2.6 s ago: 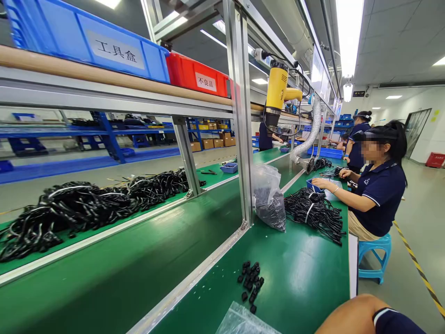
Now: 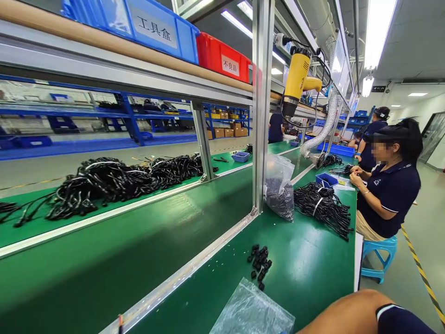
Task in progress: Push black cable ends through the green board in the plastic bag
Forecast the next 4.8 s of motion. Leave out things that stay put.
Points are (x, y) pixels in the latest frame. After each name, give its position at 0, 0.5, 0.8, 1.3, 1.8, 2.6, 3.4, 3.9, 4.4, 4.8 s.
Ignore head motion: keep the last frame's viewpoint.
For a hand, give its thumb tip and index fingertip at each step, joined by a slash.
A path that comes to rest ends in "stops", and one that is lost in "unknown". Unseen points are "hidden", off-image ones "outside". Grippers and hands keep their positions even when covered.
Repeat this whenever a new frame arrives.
small black plastic sleeve: hidden hidden hidden hidden hidden hidden (258, 278) (242, 291) outside outside

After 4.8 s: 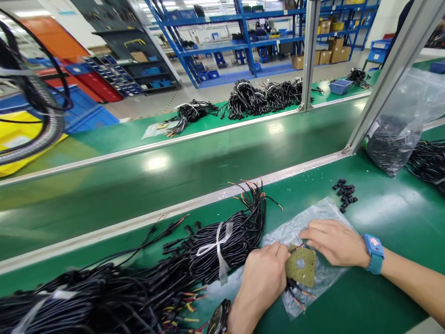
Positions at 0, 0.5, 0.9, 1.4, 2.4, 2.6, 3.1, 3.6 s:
black cable with stripped wire ends: (292, 250) (291, 251) (290, 244) (289, 242) (298, 248) (299, 248) (293, 253) (291, 252)
small black plastic sleeve: (305, 240) (303, 239) (307, 227) (306, 229) (303, 233) (305, 233) (305, 243) (302, 245)
left hand: (283, 254)/(284, 265) (281, 256)/(283, 265) (284, 248)/(287, 254) (282, 248)/(286, 252) (309, 259)/(308, 252) (301, 257)/(309, 247) (298, 251)/(303, 255) (296, 254)/(300, 252)
right hand: (310, 243)/(302, 241) (308, 244)/(299, 243) (308, 230)/(304, 229) (306, 230)/(301, 230) (305, 235)/(300, 234) (305, 233)/(300, 233) (306, 244)/(301, 245) (306, 249)/(299, 248)

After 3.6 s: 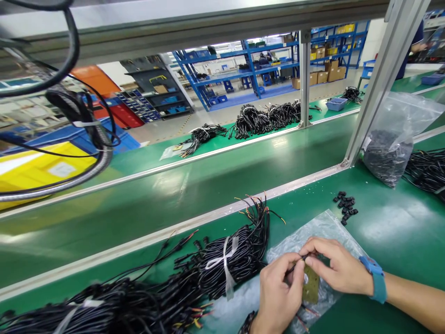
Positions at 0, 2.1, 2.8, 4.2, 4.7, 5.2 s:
small black plastic sleeve: (305, 257) (296, 262) (301, 260) hidden (299, 264) (307, 258)
left hand: (300, 267)/(303, 265) (289, 257)/(292, 267) (291, 260)/(295, 271) unknown
right hand: (309, 261)/(302, 260) (296, 262)/(296, 266) (302, 263)/(298, 266) unknown

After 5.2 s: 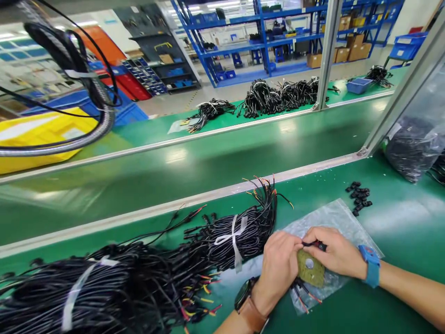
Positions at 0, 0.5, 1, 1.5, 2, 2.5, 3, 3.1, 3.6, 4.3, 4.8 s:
black cable with stripped wire ends: (302, 244) (302, 244) (298, 275) (298, 275) (298, 275) hidden hidden hidden hidden hidden hidden
black cable with stripped wire ends: hidden hidden hidden (274, 192) (301, 233) (296, 251) (298, 248) (300, 247) (301, 250) (303, 243) (302, 248)
small black plastic sleeve: (316, 244) (316, 242) (309, 289) (309, 289) hidden hidden hidden hidden hidden hidden hidden
small black plastic sleeve: hidden hidden hidden (336, 191) (333, 191) (324, 218) (309, 234) (313, 231) (312, 233) (322, 222) (315, 235)
left hand: (296, 242)/(300, 252) (297, 240)/(301, 250) (290, 254)/(296, 258) (278, 214)/(289, 199) (297, 234)/(300, 232) (290, 253)/(292, 260) (290, 258)/(290, 259) (292, 258)/(291, 259) (294, 254)/(293, 258) (299, 249)/(301, 252) (299, 252)/(300, 258)
right hand: (307, 248)/(305, 250) (306, 246)/(304, 248) (347, 189)/(344, 184) (337, 193)/(334, 194) (336, 196)/(328, 191) (325, 224)/(319, 219) (309, 241)/(304, 235) (311, 237)/(307, 233) (310, 239)/(307, 236) (324, 225)/(319, 225) (319, 241)/(310, 237)

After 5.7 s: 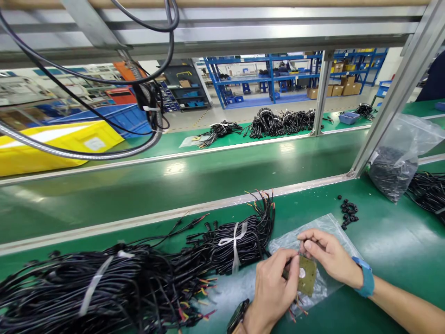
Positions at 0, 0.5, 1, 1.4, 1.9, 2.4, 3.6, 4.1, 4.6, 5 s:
small black plastic sleeve: (302, 242) (302, 247) (301, 248) (301, 249) (301, 251) (300, 250) (299, 256) (300, 249) (299, 253) (298, 259)
left hand: (295, 259)/(300, 263) (295, 259)/(300, 265) (294, 259)/(299, 265) (294, 259)/(299, 266) (294, 260)/(298, 266) (294, 262)/(298, 258) (289, 255)/(293, 266) (291, 252)/(294, 256) (291, 254)/(293, 264) (288, 253)/(290, 266)
right hand: (305, 243)/(298, 242) (304, 247)/(298, 245) (303, 250)/(297, 248) (302, 249)/(297, 249) (303, 251)/(297, 251) (303, 252)/(298, 253) (300, 259)/(296, 262) (301, 252)/(300, 252) (300, 256)/(298, 259) (297, 262)/(296, 265)

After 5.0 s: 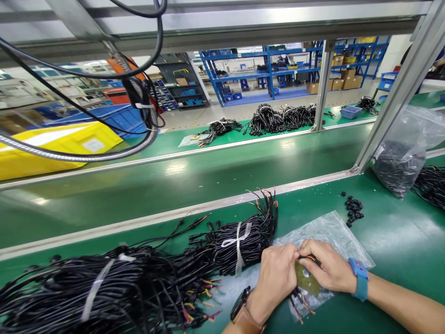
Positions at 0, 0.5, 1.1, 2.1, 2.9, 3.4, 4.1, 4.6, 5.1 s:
black cable with stripped wire ends: (296, 258) (296, 247) (297, 253) (296, 252) (295, 249) (294, 250) (293, 282) stops
black cable with stripped wire ends: hidden hidden hidden hidden hidden hidden hidden (283, 221) (302, 256)
small black plastic sleeve: (303, 257) (305, 246) (304, 252) (303, 251) (302, 249) (302, 250) (296, 290) (296, 290) hidden
small black plastic sleeve: hidden hidden hidden hidden hidden hidden hidden (334, 195) (321, 212)
left hand: (293, 250)/(294, 264) (296, 250)/(299, 252) (297, 251)/(298, 261) (294, 252)/(296, 262) (294, 249)/(297, 255) (294, 249)/(296, 258) (286, 246)/(292, 239) (276, 237)/(281, 229) (297, 260)/(297, 268)
right hand: (302, 260)/(301, 263) (306, 252)/(305, 248) (305, 257)/(305, 257) (304, 255)/(302, 255) (303, 253)/(300, 252) (300, 254)/(298, 256) (344, 198)/(340, 195) (335, 199)/(330, 193) (323, 216)/(318, 213)

